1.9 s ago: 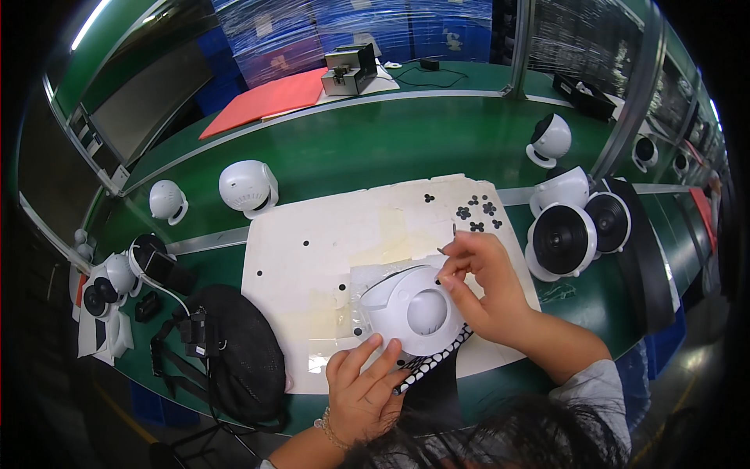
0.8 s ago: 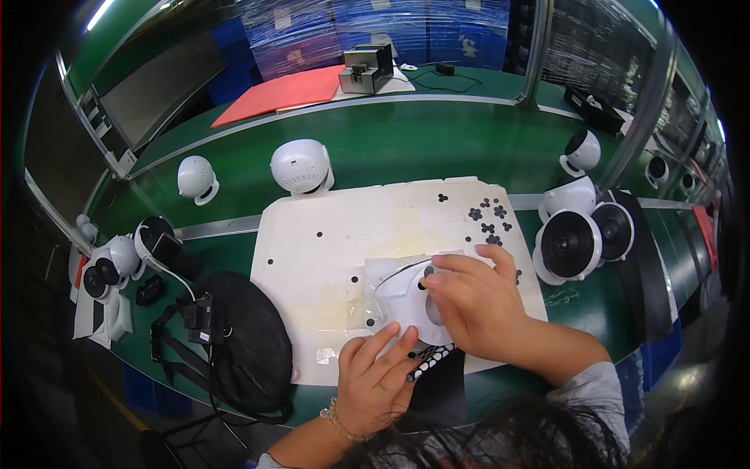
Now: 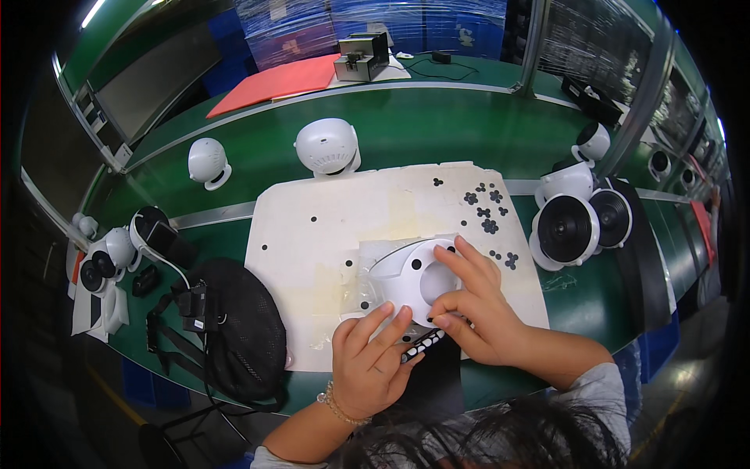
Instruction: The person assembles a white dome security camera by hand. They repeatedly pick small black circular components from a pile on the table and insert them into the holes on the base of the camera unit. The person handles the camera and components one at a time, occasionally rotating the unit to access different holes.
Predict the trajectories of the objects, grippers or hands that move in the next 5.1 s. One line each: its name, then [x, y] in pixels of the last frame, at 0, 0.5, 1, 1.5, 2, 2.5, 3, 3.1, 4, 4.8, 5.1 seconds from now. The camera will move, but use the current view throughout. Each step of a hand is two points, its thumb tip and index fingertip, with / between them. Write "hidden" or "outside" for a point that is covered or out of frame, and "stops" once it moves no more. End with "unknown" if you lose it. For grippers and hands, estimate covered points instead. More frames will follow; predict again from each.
white dome camera: [416, 281] [431, 277] [441, 272] [443, 271] [470, 174] [593, 141] stops
white dome camera: [327, 147] [327, 147] [327, 147] [327, 147] [327, 147] [327, 147] [411, 134] [400, 164] [422, 277] stops
black sheet of adhesive pads: [431, 358] [432, 357] [438, 353] [437, 353] [438, 360] [442, 358] [445, 359] [444, 365] [415, 362] stops
left hand: [412, 353]/[403, 347] [415, 352]/[395, 351] [415, 351]/[394, 349] [414, 350]/[395, 350] [415, 361]/[402, 351] [432, 374]/[418, 356] [407, 378]/[438, 352] [404, 383]/[431, 359] [392, 355]/[383, 345] stops
right hand: [438, 320]/[437, 313] [447, 345]/[450, 330] [468, 302]/[467, 296] [469, 307]/[469, 287] [490, 190]/[487, 175] [449, 179]/[464, 181] [423, 128]/[431, 129] [436, 140]/[435, 151] [449, 348]/[445, 315] [455, 342]/[454, 331] [463, 336]/[465, 310]

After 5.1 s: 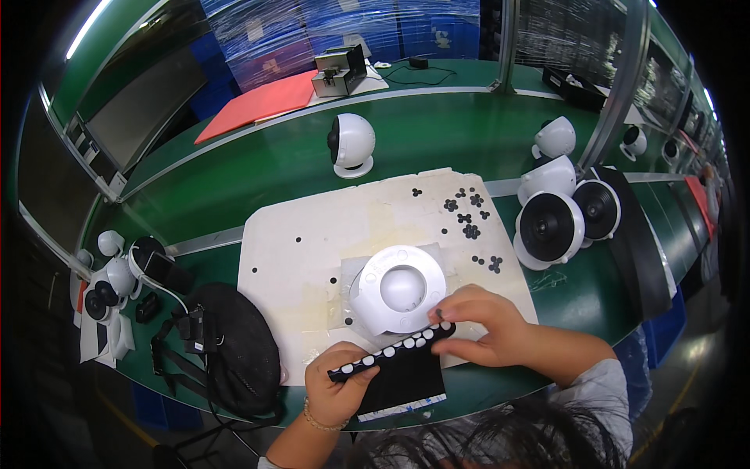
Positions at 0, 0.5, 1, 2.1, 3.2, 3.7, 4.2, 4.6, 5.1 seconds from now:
white dome camera: [396, 291] [396, 291] [396, 291] [390, 296] [383, 296] [387, 295] [394, 293] [377, 301] [390, 299]
white dome camera: [352, 144] [352, 144] [352, 144] [352, 144] [352, 144] [352, 144] [497, 125] [478, 141] [499, 188]
left hand: [377, 367]/[366, 360] [376, 364]/[363, 357] [383, 368]/[376, 358] [387, 378]/[393, 355] [388, 370]/[393, 351] [387, 370]/[390, 352] [387, 374]/[392, 349] [394, 374]/[397, 352] [390, 360]/[382, 348]
right hand: [442, 346]/[438, 321] [455, 332]/[458, 318] [410, 388]/[400, 357] [429, 262]/[415, 211] [424, 327]/[425, 325] [435, 336]/[427, 320] [467, 147]/[488, 145] [467, 180]/[478, 175] [478, 264]/[477, 248]

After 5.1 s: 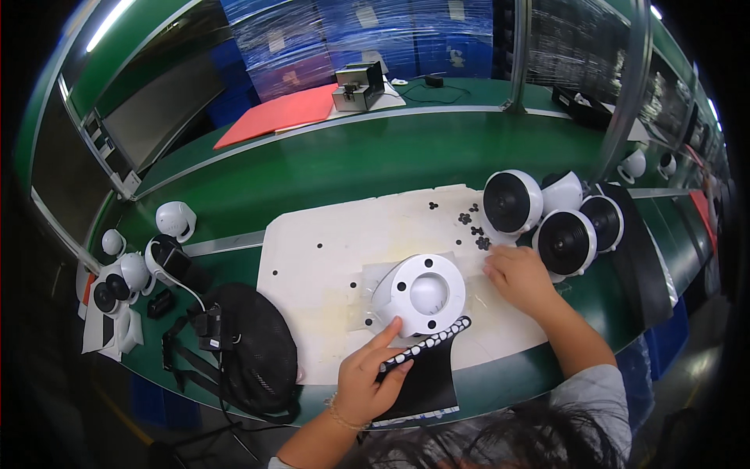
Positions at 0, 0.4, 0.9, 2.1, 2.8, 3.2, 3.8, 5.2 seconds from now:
white dome camera: [420, 294] [432, 289] [436, 281] [427, 283] [408, 158] [416, 159] stops
white dome camera: [175, 219] [175, 219] [175, 219] [175, 219] [175, 219] [175, 219] [278, 168] [416, 294]
black sheet of adhesive pads: [423, 369] [422, 381] [430, 371] [428, 370] [357, 378] [346, 371] [342, 382] [419, 369]
left hand: [407, 360]/[401, 348] [408, 367]/[400, 355] [407, 367]/[401, 356] [405, 369]/[401, 355] [336, 375]/[325, 355] [327, 383]/[321, 375] [327, 391]/[320, 380] [408, 366]/[396, 357]
right hand: [490, 275]/[489, 259] [436, 359]/[435, 348] [467, 307]/[466, 302] [457, 302]/[446, 293] [422, 197]/[425, 197] [243, 249]/[246, 234] [329, 149]/[332, 147] [450, 349]/[440, 342]

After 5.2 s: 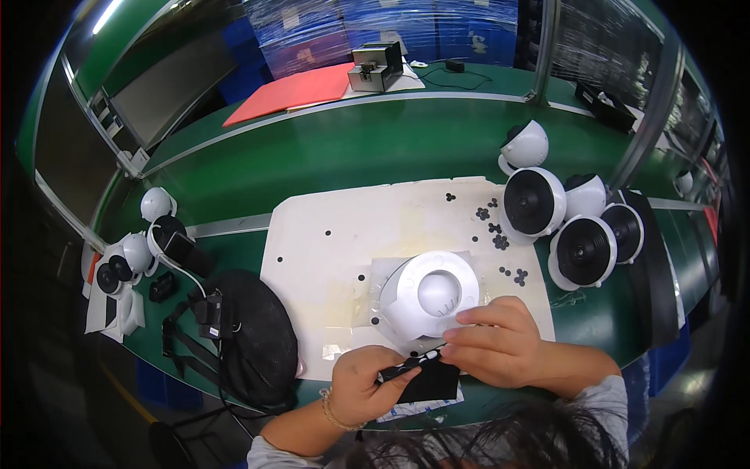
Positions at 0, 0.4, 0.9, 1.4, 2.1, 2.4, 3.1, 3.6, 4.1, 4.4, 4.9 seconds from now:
black sheet of adhesive pads: [424, 375] [424, 381] [433, 359] [446, 367] [446, 371] [444, 375] [442, 377] [444, 377] [441, 378] [437, 385] [442, 373]
left hand: [413, 370]/[402, 360] [420, 371]/[409, 361] [411, 378]/[419, 357] [419, 386]/[427, 367] [419, 380]/[426, 363] [420, 383]/[425, 366] [417, 382]/[424, 362] [415, 373]/[421, 359] [414, 367]/[424, 352] [417, 361]/[424, 352] [411, 365]/[421, 355]
right hand: [458, 357]/[450, 351] [445, 372]/[430, 367] [443, 394]/[427, 391] [464, 269]/[453, 223] [465, 294]/[441, 272] [446, 299]/[435, 260] [458, 329]/[451, 312] [458, 335]/[459, 333] [459, 360]/[455, 339] [437, 377]/[429, 364] [481, 308]/[481, 304]

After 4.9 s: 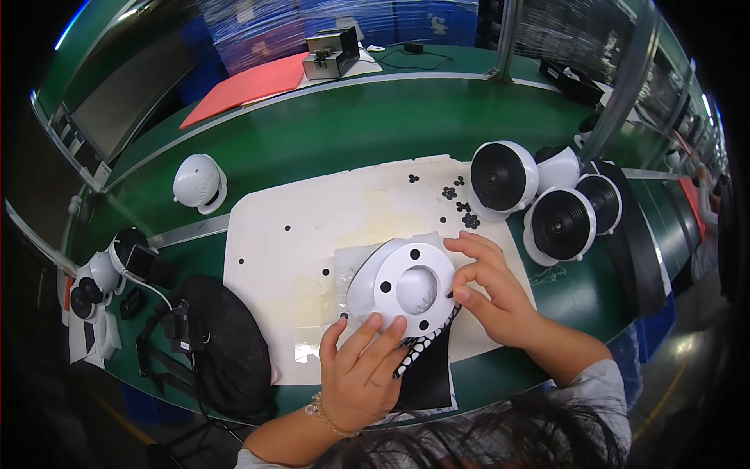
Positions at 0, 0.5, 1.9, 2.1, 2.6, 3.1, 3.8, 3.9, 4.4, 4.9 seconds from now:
white dome camera: [402, 287] [402, 287] [427, 128] stops
white dome camera: [199, 183] [199, 183] [199, 183] [222, 153] [368, 256] [405, 281] stops
black sheet of adhesive pads: [424, 366] [426, 364] [379, 371] [367, 369] [386, 395] [411, 358] [404, 365] [403, 365] [400, 365] [400, 359]
left hand: [390, 361]/[399, 349] [392, 360]/[400, 350] [356, 382]/[350, 364] [350, 378]/[342, 360] [363, 400]/[359, 380] [379, 354]/[362, 337] [369, 358]/[354, 350] [368, 357]/[354, 349] [361, 358]/[347, 349] [359, 356]/[346, 347]
right hand: [459, 294]/[459, 290] [458, 297]/[459, 291] [285, 205]/[289, 190] [272, 185]/[276, 169] [422, 205]/[418, 198] [453, 342]/[457, 288] [453, 337]/[447, 326] [451, 334]/[444, 323] [456, 327]/[459, 285] [462, 335]/[473, 327]

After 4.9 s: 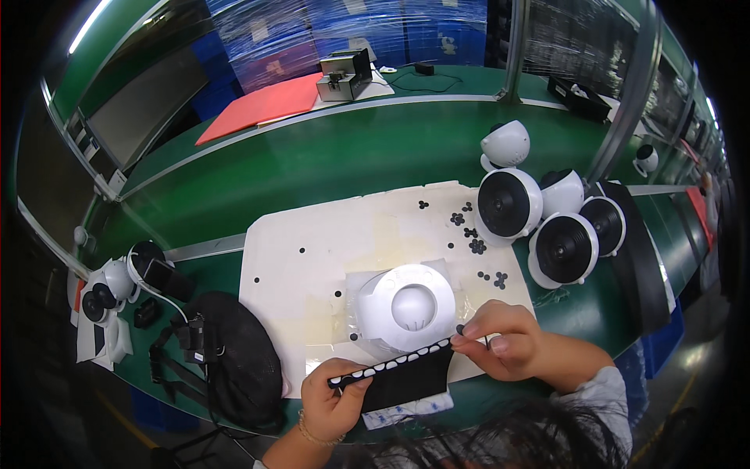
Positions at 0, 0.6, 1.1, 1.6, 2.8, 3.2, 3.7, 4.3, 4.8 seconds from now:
white dome camera: [405, 307] [404, 311] [403, 313] [391, 315] [391, 313] [388, 314] [397, 313] [402, 311] [403, 310]
black sheet of adhesive pads: [401, 378] [411, 383] [410, 386] stops
left hand: [364, 375]/[352, 366] [379, 388]/[381, 373] [379, 396]/[383, 375] [379, 396]/[388, 376] [378, 384]/[385, 374] unknown
right hand: [459, 356]/[466, 351] [440, 286]/[448, 211] [443, 296]/[443, 269] [406, 298]/[393, 253] [419, 349]/[419, 346] [419, 350]/[419, 346] [427, 357]/[423, 343] [447, 358]/[442, 352] [447, 335]/[447, 329]

